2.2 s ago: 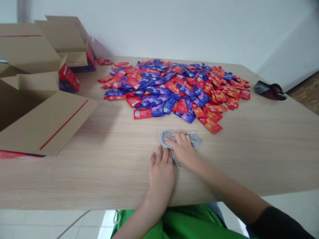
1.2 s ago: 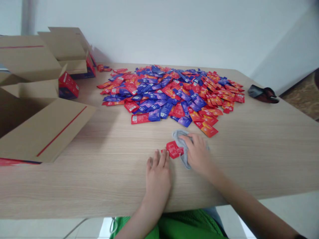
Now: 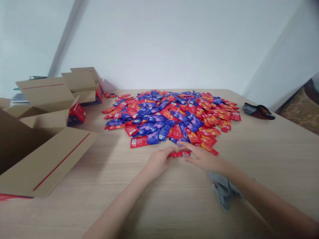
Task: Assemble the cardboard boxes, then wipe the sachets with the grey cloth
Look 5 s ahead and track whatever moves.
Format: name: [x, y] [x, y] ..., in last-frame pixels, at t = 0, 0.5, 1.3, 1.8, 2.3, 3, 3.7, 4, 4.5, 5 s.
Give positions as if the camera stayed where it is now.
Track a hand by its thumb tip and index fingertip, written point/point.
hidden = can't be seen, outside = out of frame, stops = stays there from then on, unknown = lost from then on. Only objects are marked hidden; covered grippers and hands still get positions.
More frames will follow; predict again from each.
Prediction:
grey cloth: [227, 189] [227, 189] [227, 189] [227, 189] [227, 189] [190, 181] [180, 183] [198, 176] [194, 176] [193, 178]
red sachet: [179, 154] [162, 99] hidden hidden hidden hidden hidden hidden hidden hidden
purple sachet: hidden hidden hidden [165, 103] [171, 182] [172, 184] [169, 180] [173, 183] stops
left hand: [169, 158]/[175, 154] [156, 103]/[162, 98] [158, 100]/[154, 96] [158, 106]/[162, 104] [167, 196]/[166, 181] [167, 210]/[168, 190] [164, 209]/[167, 190] stops
right hand: [184, 158]/[177, 144] [168, 101]/[162, 98] [167, 101]/[165, 103] [175, 103]/[167, 102] [187, 182]/[171, 179] [189, 174]/[185, 162] [168, 183]/[162, 178] [190, 170]/[183, 167] [186, 171]/[180, 169] [187, 173]/[179, 171]

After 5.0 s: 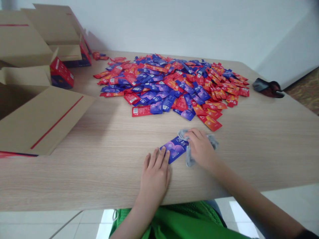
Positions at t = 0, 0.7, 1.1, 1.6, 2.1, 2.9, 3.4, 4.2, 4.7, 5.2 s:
grey cloth: [196, 144] [205, 144] [194, 141] [192, 136] [192, 138] [184, 145] [194, 142] [195, 135] [195, 130] [178, 135]
purple sachet: [174, 149] [178, 144] [172, 145] [170, 147] [170, 146] [170, 145] [174, 142] [176, 137] [173, 138] [170, 137]
left hand: [167, 166]/[170, 151] [175, 144]/[179, 135] [157, 157]/[160, 145] [158, 160]/[161, 146] [157, 162]/[161, 146] [157, 161]/[162, 147] [170, 152]/[162, 142] [164, 156]/[165, 140] stops
right hand: [190, 140]/[182, 139] [205, 135]/[201, 132] [196, 131]/[195, 126] [184, 137]/[179, 132] [185, 140]/[180, 136] [178, 149]/[171, 146] [196, 141]/[188, 136] [197, 132]/[191, 128] [188, 132]/[184, 124] [170, 140]/[165, 132]

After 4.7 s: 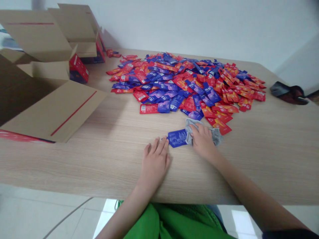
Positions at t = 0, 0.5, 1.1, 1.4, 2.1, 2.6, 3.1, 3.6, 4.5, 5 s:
grey cloth: [201, 132] [184, 136] [185, 138] [198, 132] [194, 141] [190, 138] [187, 143] [199, 149] [194, 146] [194, 146]
purple sachet: [178, 138] [175, 137] [174, 138] [178, 138] [175, 139] [159, 149] [156, 149] [161, 151] [172, 65] [168, 70]
left hand: [167, 155]/[169, 141] [166, 155]/[169, 142] [167, 155]/[170, 142] [166, 154]/[169, 141] [165, 149]/[161, 138] [166, 157]/[167, 142] [162, 158]/[159, 142] [150, 154]/[160, 145] [164, 71]/[169, 64] [166, 70]/[165, 64]
right hand: [194, 134]/[190, 125] [175, 141]/[171, 132] [179, 143]/[172, 133] [196, 135]/[189, 123] [192, 136]/[184, 128] [192, 129]/[183, 122] [180, 144]/[171, 137] [195, 145]/[189, 141] [180, 66]/[173, 63] [173, 82]/[178, 80]

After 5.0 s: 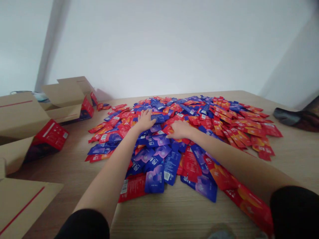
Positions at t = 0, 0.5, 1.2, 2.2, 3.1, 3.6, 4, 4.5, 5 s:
grey cloth: [222, 233] [222, 233] [222, 233] [166, 211] [200, 200] [192, 205] [181, 213] [177, 200] [211, 236]
red and orange sachet: hidden [170, 133] outside hidden outside outside outside outside outside
right hand: [166, 132]/[171, 128] [179, 131]/[170, 128] outside outside outside/[169, 219] outside/[162, 227] outside/[154, 231] outside/[160, 226] outside

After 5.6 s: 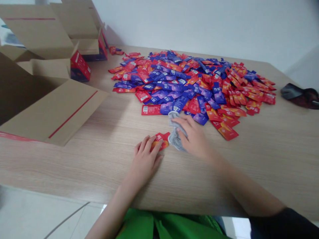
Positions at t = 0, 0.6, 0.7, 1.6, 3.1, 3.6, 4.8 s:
grey cloth: [178, 133] [195, 137] [190, 138] [206, 148] [201, 134] [207, 137] [206, 150]
red and orange sachet: [159, 141] [164, 158] [167, 158] [191, 165] [183, 148] [184, 147] [183, 139]
left hand: [159, 155]/[162, 142] [152, 142]/[156, 135] [157, 150]/[162, 142] [179, 159]/[189, 151] [174, 165]/[174, 149] [173, 164]/[174, 148] [175, 139]/[177, 140]
right hand: [179, 132]/[170, 123] [195, 131]/[186, 125] [190, 136]/[180, 130] [210, 143]/[204, 136] [198, 135]/[191, 127] [202, 139]/[198, 129] [196, 138]/[189, 122]

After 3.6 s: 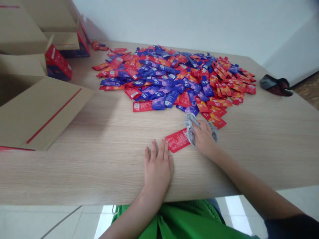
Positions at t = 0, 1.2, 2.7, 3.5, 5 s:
grey cloth: [198, 130] [199, 142] [199, 142] [199, 142] [185, 133]
red and orange sachet: [178, 140] [176, 132] hidden hidden hidden
red and orange sachet: hidden hidden hidden [166, 110] [158, 139]
left hand: [168, 157]/[168, 142] [168, 132]/[170, 133] [168, 70]/[170, 66] [171, 110]/[166, 100] [150, 154]/[154, 141]
right hand: [194, 131]/[189, 122] [188, 129]/[180, 115] [192, 67]/[191, 66] [176, 109]/[172, 96] [176, 136]/[168, 129]

